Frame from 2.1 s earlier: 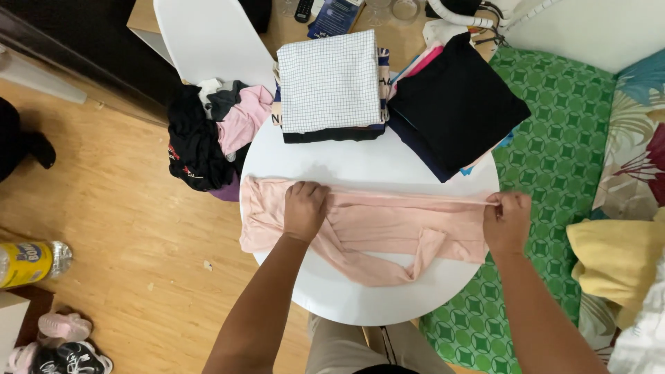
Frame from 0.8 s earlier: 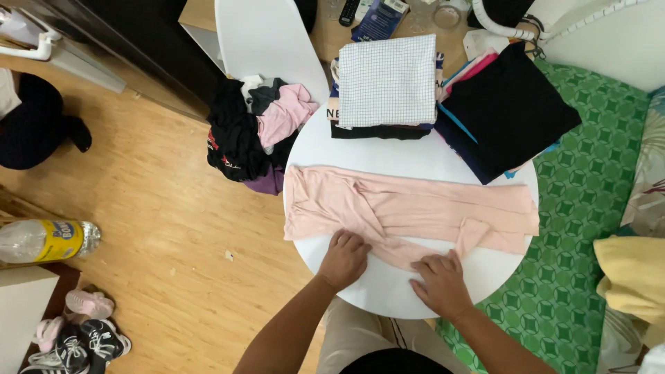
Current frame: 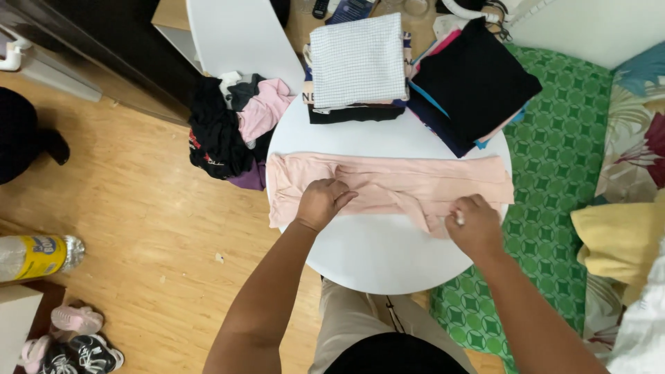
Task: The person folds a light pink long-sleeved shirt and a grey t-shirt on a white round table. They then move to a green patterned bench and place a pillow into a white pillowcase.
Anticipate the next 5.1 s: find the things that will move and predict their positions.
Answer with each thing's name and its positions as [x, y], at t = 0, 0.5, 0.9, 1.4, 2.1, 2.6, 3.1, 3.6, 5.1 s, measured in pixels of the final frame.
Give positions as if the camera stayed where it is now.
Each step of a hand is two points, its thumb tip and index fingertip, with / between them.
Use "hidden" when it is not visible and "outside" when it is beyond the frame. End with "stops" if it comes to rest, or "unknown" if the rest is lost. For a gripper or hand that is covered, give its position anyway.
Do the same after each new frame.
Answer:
light pink long-sleeved shirt: [391, 187] [393, 184] [389, 186] [390, 188] [382, 191] [387, 191] [368, 208] [367, 209] [407, 260]
left hand: [354, 194]/[342, 191] [353, 195]/[347, 187] [354, 194]/[343, 190] [344, 184]/[335, 180] [351, 171]/[342, 169] [366, 185]/[323, 173] [355, 193]/[327, 158] [422, 317]/[433, 273] [480, 314]/[472, 299]
right hand: [451, 216]/[455, 211] [357, 200]/[359, 195] [388, 212]/[387, 201] [462, 223]/[466, 217] [495, 185]/[497, 192] [452, 199]/[450, 179] [428, 263]/[433, 238] [469, 255]/[489, 260] [473, 302]/[460, 258]

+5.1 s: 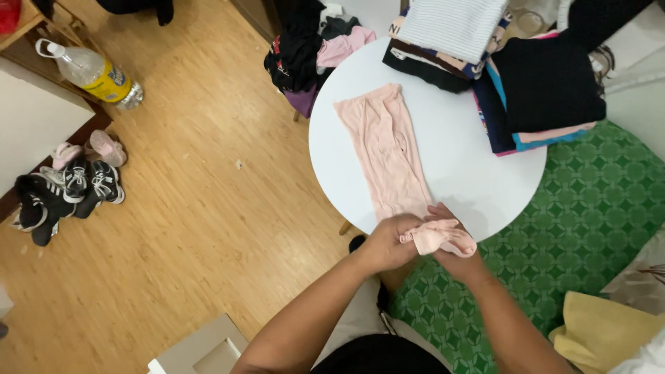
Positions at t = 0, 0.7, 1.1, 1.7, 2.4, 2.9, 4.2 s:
light pink long-sleeved shirt: [395, 177] [377, 145] [379, 148] [380, 153] [387, 161] [390, 159] [387, 148]
left hand: [427, 241]/[428, 230] [346, 97]/[361, 105] [349, 119]/[365, 124] [390, 183]/[388, 175] [405, 231]/[393, 198] [394, 217]/[392, 204] [372, 138]/[379, 116]
right hand: [425, 245]/[438, 207] [375, 113]/[376, 106] [387, 123]/[383, 116] [408, 185]/[402, 182] [432, 221]/[424, 193] [439, 209]/[435, 198] [392, 145]/[383, 126]

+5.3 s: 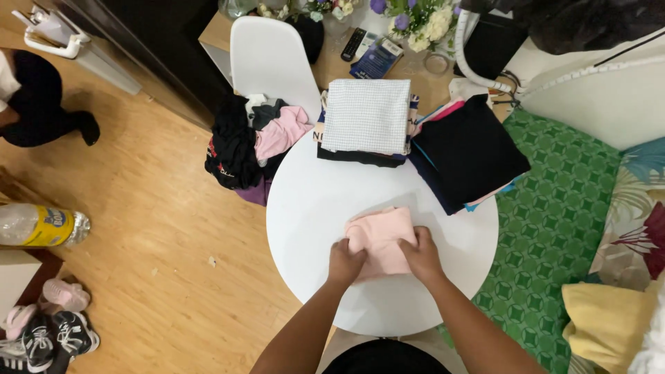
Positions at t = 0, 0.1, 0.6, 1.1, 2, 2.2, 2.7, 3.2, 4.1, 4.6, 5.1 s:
light pink long-sleeved shirt: [381, 243] [398, 248] [514, 139] [488, 142] [471, 140] [450, 135] stops
grey printed shirt with dark sleeves: [266, 113] [266, 113] [266, 113] [266, 113] [266, 113] [266, 113] [266, 113] [266, 113] [266, 113] [255, 127] [258, 129]
left hand: [363, 253]/[352, 243] [378, 253]/[369, 244] [492, 121]/[487, 79] [493, 130]/[493, 111] [472, 169]/[467, 140] [441, 179]/[445, 152] [291, 208]/[295, 183] [240, 210]/[242, 184] [216, 133]/[216, 115] [224, 130]/[226, 116] [221, 121]/[222, 105]
right hand: [400, 241]/[412, 229] [419, 246]/[438, 214] [540, 170]/[559, 142] [522, 150]/[532, 126] [477, 167]/[491, 139] [443, 175]/[450, 151] [304, 207]/[306, 186] [251, 210]/[247, 187] [218, 127]/[218, 112] [235, 128]/[240, 116] [252, 110]/[256, 110]

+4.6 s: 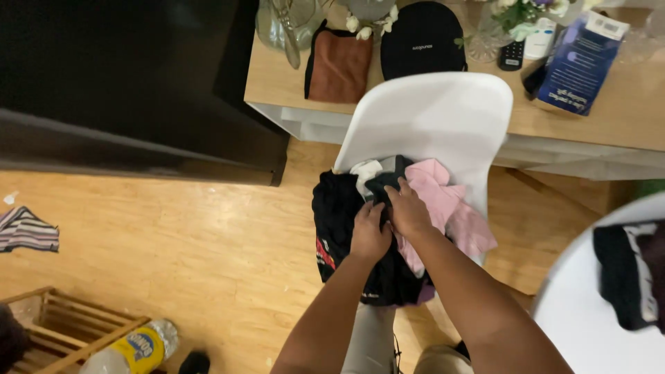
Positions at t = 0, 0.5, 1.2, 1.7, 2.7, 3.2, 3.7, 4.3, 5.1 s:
grey printed shirt with dark sleeves: [386, 181] [388, 181] [424, 154] [464, 156] [647, 145] outside outside outside outside
small white garment: [365, 172] [365, 172] [362, 172] [328, 202] [398, 138] stops
left hand: [387, 225]/[381, 203] [385, 218]/[373, 192] [373, 198]/[357, 190] [340, 215]/[332, 213] [547, 288]/[467, 236] unknown
right hand: [391, 210]/[388, 188] [403, 174]/[405, 169] [521, 129]/[512, 122] outside unknown

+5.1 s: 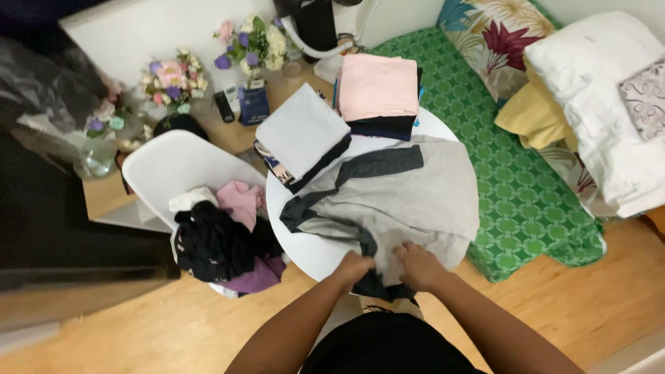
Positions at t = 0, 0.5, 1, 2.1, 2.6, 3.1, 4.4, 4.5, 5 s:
grey printed shirt with dark sleeves: [395, 203] [398, 214] [460, 213] [393, 206] [390, 208] [390, 203] [400, 203] [401, 205] [389, 215]
left hand: [374, 266]/[373, 269] [327, 216]/[341, 212] [293, 243]/[288, 221] [317, 307]/[311, 309] [291, 274]/[299, 265] [327, 236]/[327, 238] [309, 239]/[308, 219] [314, 240]/[311, 223] [318, 189]/[313, 187]
right hand: [400, 277]/[392, 254] [478, 218]/[476, 201] [635, 136]/[634, 130] [498, 211]/[494, 202] [507, 185]/[499, 181] [463, 193]/[462, 181] [387, 187]/[382, 180] [381, 194]/[379, 180] [423, 162]/[422, 153]

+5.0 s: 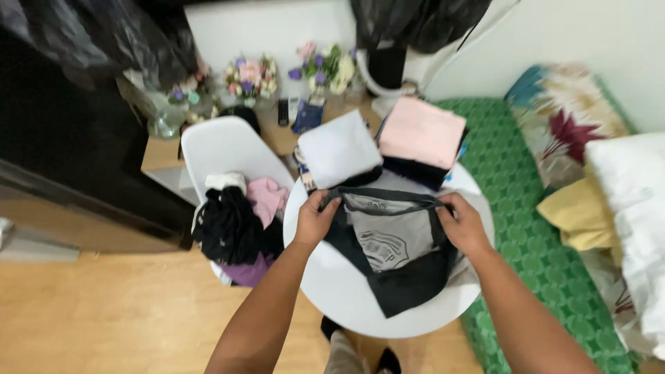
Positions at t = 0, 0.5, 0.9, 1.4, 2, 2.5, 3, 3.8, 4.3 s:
grey printed shirt with dark sleeves: [395, 244] [494, 184] [465, 188] [450, 179] [481, 203] [512, 190] [525, 165] [607, 158] outside
left hand: [339, 200]/[335, 197] [374, 49]/[361, 59] outside outside outside [546, 38]/[583, 18] outside [497, 137]/[489, 122] [403, 129]/[426, 122]
right hand: [440, 208]/[442, 199] outside outside outside outside outside outside outside unknown

